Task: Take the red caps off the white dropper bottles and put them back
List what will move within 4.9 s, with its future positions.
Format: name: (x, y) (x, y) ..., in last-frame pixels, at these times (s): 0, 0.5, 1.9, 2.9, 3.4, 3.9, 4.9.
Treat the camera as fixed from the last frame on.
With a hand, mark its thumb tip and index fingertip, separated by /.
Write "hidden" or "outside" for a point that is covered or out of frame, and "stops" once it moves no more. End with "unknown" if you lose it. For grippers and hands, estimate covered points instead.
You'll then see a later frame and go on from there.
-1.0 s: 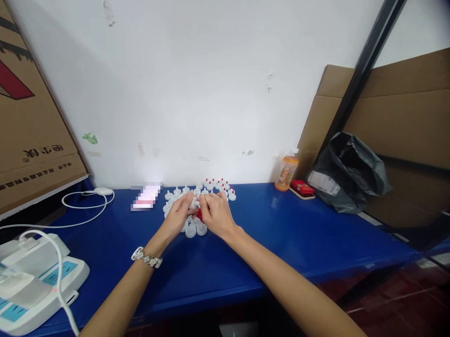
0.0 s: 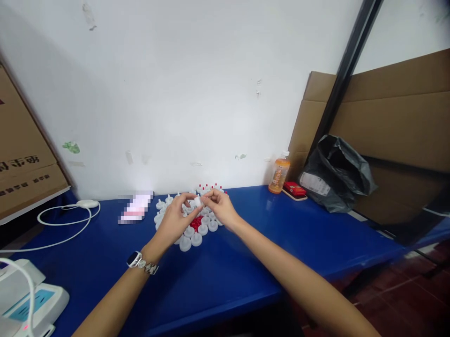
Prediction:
white dropper nozzle: (198, 201) (209, 195) hidden hidden hidden hidden hidden
white dropper nozzle: hidden hidden (195, 204) (188, 208) (208, 192) (199, 196) hidden
left hand: (201, 206)/(197, 198) (194, 211)/(194, 214) (196, 209)/(199, 200) (193, 213)/(190, 204) (194, 211)/(191, 208) (191, 211)/(190, 216) (189, 207)/(189, 202)
right hand: (202, 196)/(204, 198) (211, 192)/(209, 194) (202, 204)/(204, 214) (199, 210)/(198, 211) (206, 186)/(205, 187) (199, 191)/(198, 192) (201, 183)/(201, 184)

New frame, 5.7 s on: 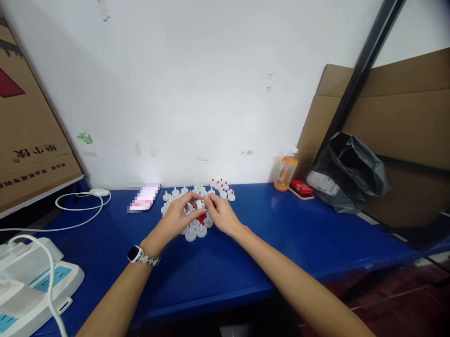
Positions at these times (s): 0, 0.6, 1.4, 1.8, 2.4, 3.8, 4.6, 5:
white dropper nozzle: (200, 203) (173, 190) (209, 193) (208, 182) hidden hidden hidden hidden
white dropper nozzle: hidden hidden hidden hidden (215, 183) (200, 190) (201, 198) (201, 201)
left hand: (205, 208)/(203, 199) (182, 194)/(178, 187) (212, 198)/(207, 190) (198, 201)/(196, 204) (199, 203)/(199, 206) (201, 201)/(198, 189) (204, 204)/(204, 193) (202, 207)/(207, 193)
right hand: (205, 197)/(209, 208) (210, 189)/(216, 203) (213, 189)/(215, 190) (212, 181)/(209, 180) (216, 178)/(216, 177) (204, 185)/(205, 187) (206, 191)/(210, 203) (203, 192)/(212, 203)

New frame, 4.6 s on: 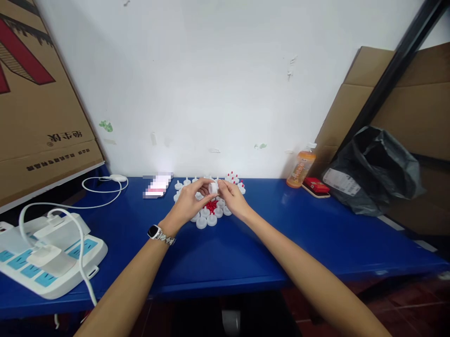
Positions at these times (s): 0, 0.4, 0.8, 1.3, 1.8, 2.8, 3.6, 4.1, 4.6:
white dropper nozzle: (213, 188) (213, 190) (208, 190) (206, 192) (206, 192) (229, 184) hidden hidden hidden
white dropper nozzle: hidden hidden hidden hidden hidden hidden (231, 179) (215, 183) (211, 189)
small red cap: hidden hidden hidden hidden hidden hidden hidden (219, 179) (214, 192)
left hand: (216, 194)/(216, 183) (214, 196)/(220, 183) (209, 184)/(201, 202) (204, 180)/(193, 203) (209, 193)/(206, 192) (215, 194)/(213, 197) (214, 194)/(211, 197) (218, 195)/(214, 182) (211, 192)/(208, 183)
right hand: (218, 181)/(221, 193) (216, 181)/(224, 194) (212, 185)/(216, 198) (214, 182)/(218, 196) (213, 194)/(214, 199) (231, 180)/(228, 180) (231, 177)/(232, 178) (220, 178)/(221, 182) (222, 179)/(223, 193)

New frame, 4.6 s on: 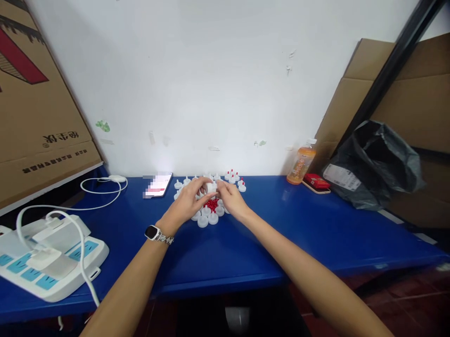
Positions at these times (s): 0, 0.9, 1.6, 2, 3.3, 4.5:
white dropper nozzle: (212, 187) (225, 183) (229, 177) hidden hidden hidden
white dropper nozzle: (242, 187) hidden hidden (242, 185) (201, 184) (203, 189)
small red cap: (215, 191) (207, 215) (207, 215) (207, 215) (207, 215) hidden
left hand: (212, 191)/(209, 182) (221, 194)/(216, 186) (217, 194)/(215, 197) (231, 187)/(228, 190) (204, 186)/(205, 184) (208, 191)/(208, 188)
right hand: (223, 177)/(224, 191) (228, 181)/(228, 182) (233, 174)/(230, 177) (244, 183)/(244, 183) (213, 195)/(216, 198) (216, 204)/(214, 205)

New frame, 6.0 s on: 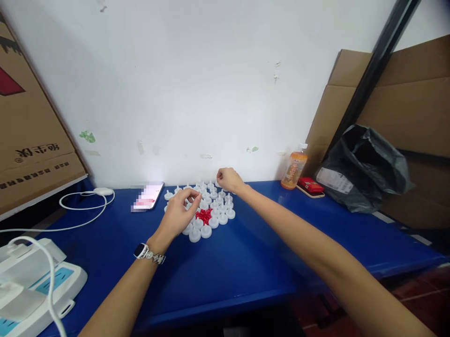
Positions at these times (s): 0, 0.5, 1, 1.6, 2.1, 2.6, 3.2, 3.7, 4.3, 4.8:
white dropper nozzle: hidden hidden (233, 188) (209, 198) (199, 199) (224, 196) (237, 212) stops
white dropper nozzle: hidden hidden hidden hidden hidden hidden hidden hidden (227, 187) (214, 193)
small red cap: hidden hidden (233, 182) hidden hidden (224, 233) (224, 233) hidden hidden hidden
left hand: (201, 196)/(201, 199) (206, 198)/(205, 204) (224, 194)/(222, 194) (212, 205)/(213, 196) (199, 201)/(199, 194) (220, 209)/(217, 200) (223, 214)/(221, 217) (210, 204)/(207, 208) (216, 193)/(214, 198) (213, 200)/(211, 188)
right hand: (220, 182)/(217, 182) (219, 179)/(217, 177) (233, 185)/(234, 187) (211, 189)/(219, 202) (207, 205)/(207, 205) (228, 193)/(228, 195) (237, 210)/(236, 206) (230, 222)/(230, 223) (228, 186)/(228, 182) (217, 188)/(219, 191)

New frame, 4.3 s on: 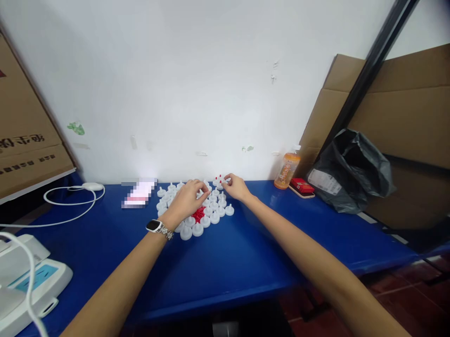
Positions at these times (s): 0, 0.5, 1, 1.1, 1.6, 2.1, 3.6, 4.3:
white dropper nozzle: (221, 185) (208, 190) (208, 191) (206, 189) (194, 192) (225, 190) hidden hidden
white dropper nozzle: hidden hidden hidden hidden hidden hidden (206, 198) (173, 183)
left hand: (210, 191)/(207, 196) (207, 198)/(205, 186) (208, 193)/(211, 192) (204, 192)/(206, 191) (195, 196)/(195, 189) (213, 204)/(212, 195) (213, 204)/(211, 195) (184, 189)/(184, 179)
right hand: (222, 185)/(222, 180) (211, 186)/(213, 189) (212, 191)/(213, 203) (213, 188)/(213, 203) (206, 200)/(202, 196) (228, 186)/(229, 188) (212, 194)/(213, 198) (229, 180)/(230, 194)

